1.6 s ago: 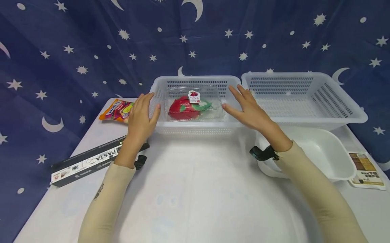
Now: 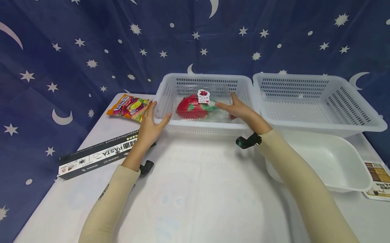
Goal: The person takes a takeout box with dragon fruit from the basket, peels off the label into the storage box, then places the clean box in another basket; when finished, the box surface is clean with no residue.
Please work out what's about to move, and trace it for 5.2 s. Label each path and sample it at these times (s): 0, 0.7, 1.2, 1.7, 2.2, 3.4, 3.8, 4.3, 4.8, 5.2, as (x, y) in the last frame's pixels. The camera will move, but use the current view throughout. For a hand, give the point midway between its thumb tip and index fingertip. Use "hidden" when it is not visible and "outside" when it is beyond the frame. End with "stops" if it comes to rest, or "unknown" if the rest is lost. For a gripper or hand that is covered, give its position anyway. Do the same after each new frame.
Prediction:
clear plastic takeout box with dragon fruit: (202, 103) (203, 104) (203, 104) (203, 104) (204, 99) (211, 86) (212, 90) (217, 100) (221, 117) (223, 134)
white dragon fruit sticker label: (204, 97) (204, 97) (203, 97) (204, 97) (207, 91) (218, 76) (219, 81) (225, 89) (228, 107) (232, 122)
left hand: (162, 107) (162, 108) (162, 108) (162, 108) (162, 107) (162, 108) (161, 108) (170, 109) (169, 118) (171, 129)
right hand: (223, 97) (223, 96) (224, 96) (225, 95) (229, 94) (243, 82) (244, 85) (252, 92) (258, 106) (262, 121)

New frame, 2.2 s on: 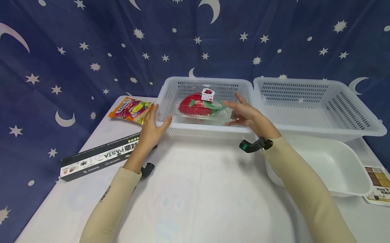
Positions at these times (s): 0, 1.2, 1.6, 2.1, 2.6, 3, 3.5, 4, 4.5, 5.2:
clear plastic takeout box with dragon fruit: (205, 103) (212, 90) (213, 94) (217, 104) (221, 121) (223, 137) (228, 153) (222, 166) (220, 169) (218, 166)
white dragon fruit sticker label: (208, 95) (219, 80) (220, 85) (225, 92) (229, 111) (233, 126) (236, 144) (228, 157) (224, 162) (223, 159)
left hand: (163, 110) (163, 110) (163, 111) (171, 112) (170, 121) (172, 132) (178, 144) (178, 154) (181, 158) (184, 151)
right hand: (229, 97) (243, 86) (244, 89) (252, 96) (258, 110) (262, 125) (268, 144) (261, 158) (253, 163) (252, 163)

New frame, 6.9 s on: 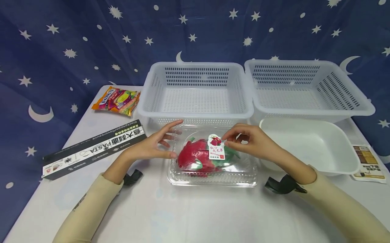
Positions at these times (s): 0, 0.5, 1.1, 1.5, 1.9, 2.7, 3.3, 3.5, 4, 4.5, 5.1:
right hand: (224, 143) (214, 139) (214, 141) (214, 141) (215, 140) (212, 141) (217, 140) (218, 139) (219, 137) (223, 136) (227, 130)

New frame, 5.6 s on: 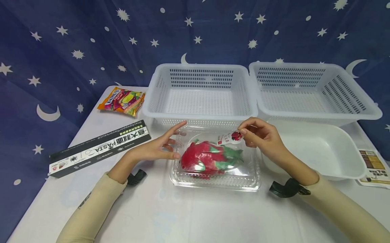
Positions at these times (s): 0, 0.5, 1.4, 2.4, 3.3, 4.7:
white dragon fruit sticker label: (230, 138) (253, 143) (294, 144) (295, 149) stops
left hand: (183, 139) (183, 138) (183, 138) (184, 139) (182, 137) (190, 145)
right hand: (239, 132) (263, 138) (305, 142) (309, 147) (332, 135) (349, 115)

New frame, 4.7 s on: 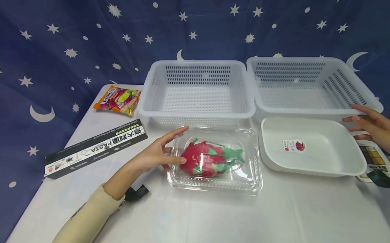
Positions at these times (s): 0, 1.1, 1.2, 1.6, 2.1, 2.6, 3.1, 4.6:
clear plastic takeout box with dragon fruit: (215, 159) (233, 172) (235, 172) (247, 174) (256, 159) (273, 139) (279, 114) (306, 63)
left hand: (186, 144) (192, 149) (192, 149) (197, 146) (200, 135) (207, 121) (218, 102) (261, 55)

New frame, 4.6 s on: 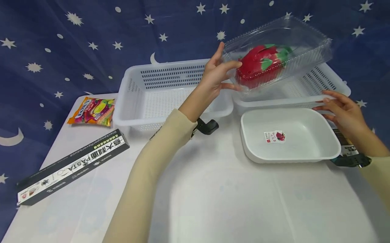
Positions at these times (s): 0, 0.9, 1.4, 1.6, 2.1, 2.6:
clear plastic takeout box with dragon fruit: (274, 57) (282, 69) (279, 80) (280, 80) stops
left hand: (231, 52) (251, 59) (251, 66) (252, 67) (254, 73) (254, 85)

